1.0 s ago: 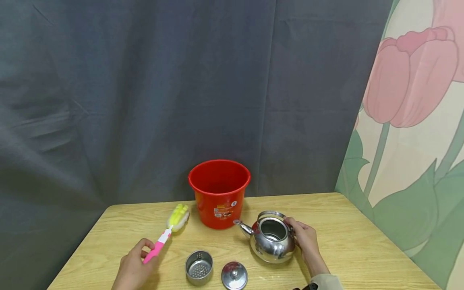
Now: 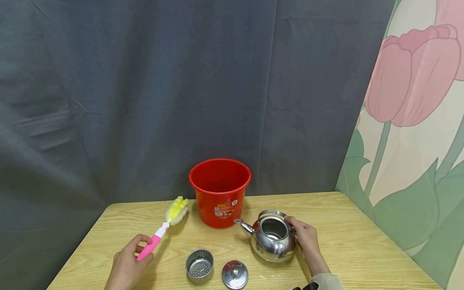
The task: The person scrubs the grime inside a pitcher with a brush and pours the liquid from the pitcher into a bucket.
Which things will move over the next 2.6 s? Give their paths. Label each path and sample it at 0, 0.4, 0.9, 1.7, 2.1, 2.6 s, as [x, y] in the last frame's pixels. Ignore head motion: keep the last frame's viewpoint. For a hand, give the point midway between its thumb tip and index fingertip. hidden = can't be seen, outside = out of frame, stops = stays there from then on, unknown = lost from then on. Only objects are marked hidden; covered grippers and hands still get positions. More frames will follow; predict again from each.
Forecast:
sponge brush with pink handle: [163, 229] [157, 231] [154, 233] [165, 242] [175, 244] [192, 244]
left hand: [157, 250] [149, 253] [143, 257] [152, 269] [161, 271] [175, 269]

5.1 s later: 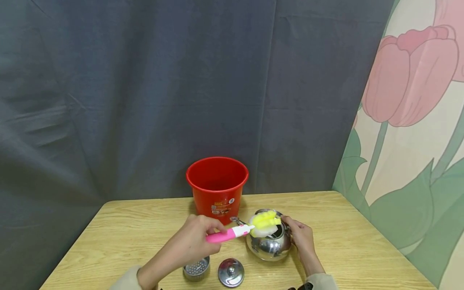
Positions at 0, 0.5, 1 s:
left hand: [229, 241] [232, 231] unknown

